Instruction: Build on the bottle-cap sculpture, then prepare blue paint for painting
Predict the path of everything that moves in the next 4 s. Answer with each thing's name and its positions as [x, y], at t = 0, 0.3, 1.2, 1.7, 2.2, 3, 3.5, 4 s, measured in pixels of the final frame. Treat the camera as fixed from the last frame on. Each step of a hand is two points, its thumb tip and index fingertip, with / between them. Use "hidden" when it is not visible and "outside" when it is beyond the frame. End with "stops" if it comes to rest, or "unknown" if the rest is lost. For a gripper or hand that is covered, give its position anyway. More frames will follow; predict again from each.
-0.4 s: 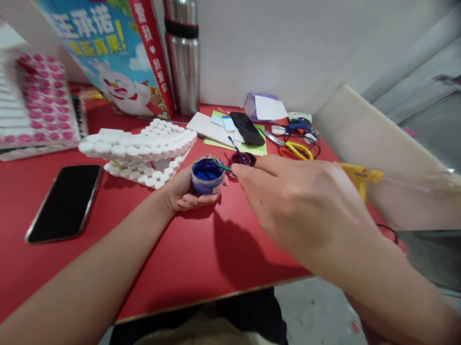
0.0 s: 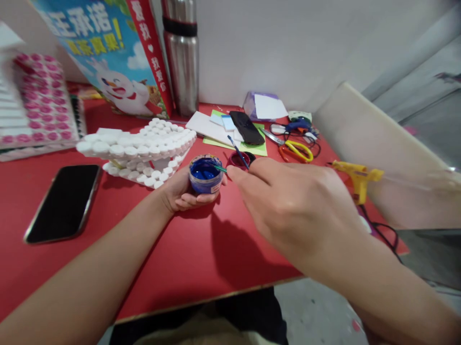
small jar of blue paint: [206, 176] [206, 176] [207, 177] [222, 181] [226, 180] [226, 179] [226, 177] [224, 175]
green-handled paintbrush: [222, 170] [222, 171] [221, 172] [250, 176] [259, 175] [256, 171] stops
left hand: [212, 167]/[219, 184] [214, 168]/[217, 186] [213, 158]/[215, 189] [219, 163]/[230, 176] [216, 174]/[231, 166] [216, 171]/[233, 168] [215, 168]/[230, 171] [214, 164]/[229, 169]
right hand: [254, 189]/[242, 192] [252, 187]/[244, 192] [253, 188]/[241, 191] [290, 187]/[284, 202] [294, 190]/[303, 200] unknown

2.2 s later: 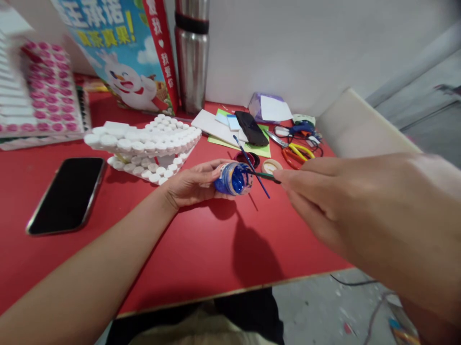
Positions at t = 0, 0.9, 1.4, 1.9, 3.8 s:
small jar of blue paint: [233, 179] [233, 179] [232, 177] [230, 174] [221, 165]
green-handled paintbrush: [267, 176] [264, 172] [263, 170] [266, 170] [271, 162]
left hand: [224, 173]/[238, 166] [223, 170]/[239, 168] [222, 167]/[236, 171] [221, 163]/[235, 168] [213, 151]/[231, 158]

